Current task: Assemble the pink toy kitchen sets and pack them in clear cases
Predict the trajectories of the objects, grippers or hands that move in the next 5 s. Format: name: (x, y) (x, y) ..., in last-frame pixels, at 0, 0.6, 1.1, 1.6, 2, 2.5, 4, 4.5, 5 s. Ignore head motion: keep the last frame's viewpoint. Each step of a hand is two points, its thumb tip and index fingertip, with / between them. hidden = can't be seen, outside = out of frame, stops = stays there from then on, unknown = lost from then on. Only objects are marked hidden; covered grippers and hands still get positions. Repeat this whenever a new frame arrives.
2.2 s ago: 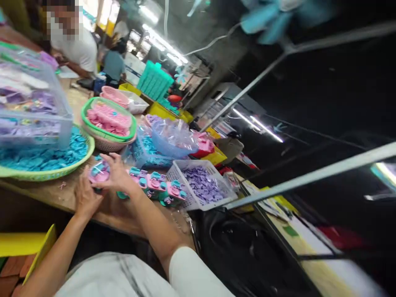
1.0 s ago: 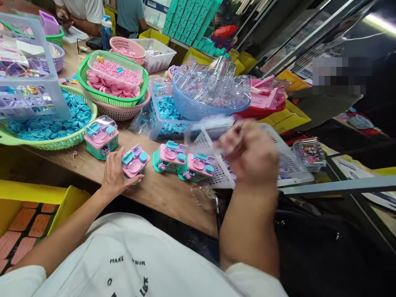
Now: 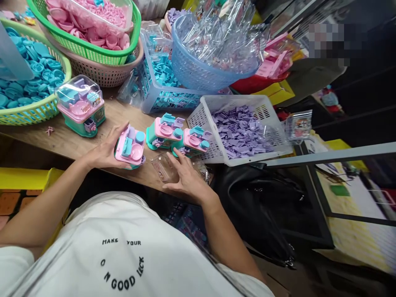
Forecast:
pink and teal toy kitchen set: (131, 148) (135, 150) (139, 152) (143, 155) (144, 156) stops
clear plastic cover: (165, 168) (166, 170) (160, 162) (131, 149) (129, 150) (132, 152) (125, 148) (132, 151) (128, 148)
left hand: (131, 168)/(130, 123) (138, 169)/(128, 130) (140, 171)/(128, 133) (142, 172)/(130, 135) (141, 171)/(131, 137) (141, 170)/(131, 139) (140, 171)/(131, 135) (141, 172)/(130, 132) (140, 171)/(131, 136)
right hand: (163, 185)/(165, 155) (159, 169)/(170, 157) (155, 178)/(160, 138) (134, 165)/(111, 137) (133, 166)/(112, 140) (136, 170)/(119, 142) (128, 167)/(106, 141) (132, 168)/(118, 140) (132, 165)/(110, 141)

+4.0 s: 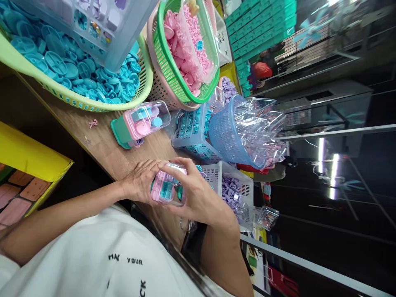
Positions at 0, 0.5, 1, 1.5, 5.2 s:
right hand: (163, 202)/(158, 168) (162, 203)/(167, 172) (166, 202)/(159, 169) (159, 201)/(165, 167) (295, 153)/(285, 148)

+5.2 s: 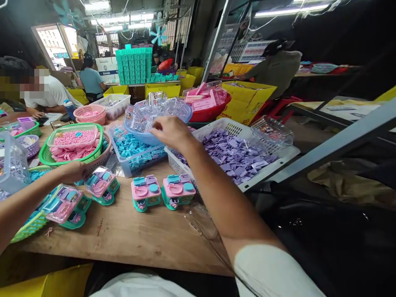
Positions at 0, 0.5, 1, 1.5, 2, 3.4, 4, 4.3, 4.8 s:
pink and teal toy kitchen set: (145, 192) (145, 192) (136, 208) (132, 211) (151, 224) (157, 229) (154, 232) stops
clear plastic cover: hidden (138, 111) (166, 230) (163, 244) (144, 231) (145, 228) (145, 231) (146, 229) (145, 227)
right hand: (151, 130)/(151, 129) (141, 108)/(140, 116) (183, 235)/(178, 239) (170, 274)/(155, 226) (149, 250)/(137, 204) (149, 249)/(133, 208) stops

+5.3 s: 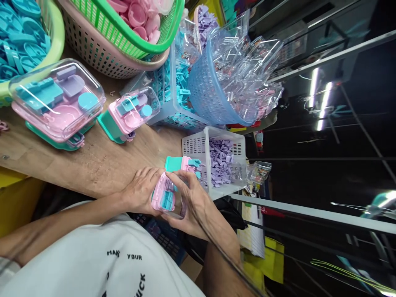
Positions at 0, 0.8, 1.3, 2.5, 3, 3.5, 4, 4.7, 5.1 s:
pink and teal toy kitchen set: (164, 194) (165, 195) (165, 195) (160, 130) stops
pink and teal toy kitchen set: (183, 166) (183, 166) (183, 166) (183, 166) (188, 165) (141, 174) (143, 181) (158, 188) (164, 190)
clear plastic cover: (175, 198) (175, 198) (173, 196) (171, 123) stops
clear plastic cover: hidden hidden hidden hidden (292, 72) (195, 181) (169, 170) (178, 188) (180, 199)
left hand: (163, 210)/(168, 176) (165, 210)/(167, 175) (165, 212)/(167, 176) (172, 163)/(200, 148) (183, 174)/(195, 146) (146, 191)/(142, 155) (137, 203)/(151, 167) (158, 212)/(167, 164) (163, 210)/(169, 168)
right hand: (166, 211)/(165, 173) (166, 211)/(163, 173) (163, 209)/(158, 170) (207, 109)/(232, 83) (296, 73)/(295, 74) (224, 161)/(212, 168) (166, 181)/(171, 160) (169, 192)/(184, 171) (173, 210)/(166, 186)

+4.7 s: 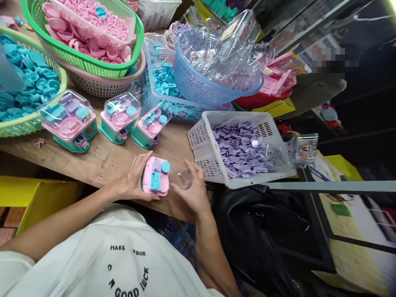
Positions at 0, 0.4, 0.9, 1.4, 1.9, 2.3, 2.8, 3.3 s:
pink and teal toy kitchen set: (156, 177) (164, 180) (165, 182) stops
clear plastic cover: (183, 178) (170, 180) (169, 181) (169, 182) (166, 181) (168, 181) (166, 180) (170, 182)
left hand: (158, 199)/(156, 152) (165, 199)/(164, 157) (165, 198)/(164, 160) (170, 203)/(164, 162) (169, 204)/(165, 164) (167, 198)/(165, 165) stops
right hand: (174, 184)/(186, 161) (169, 195)/(152, 167) (162, 197)/(154, 170) (162, 199)/(156, 173) (161, 200)/(155, 162) (162, 196)/(159, 159) (161, 198)/(154, 158) (163, 200)/(160, 162)

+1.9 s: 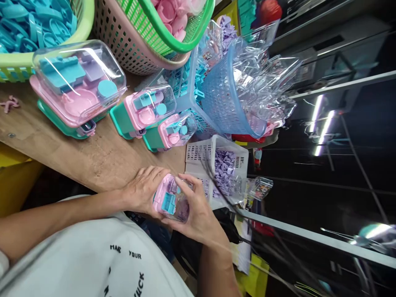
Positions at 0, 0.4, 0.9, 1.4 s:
left hand: (166, 219)/(172, 177) (164, 211)/(171, 176) stops

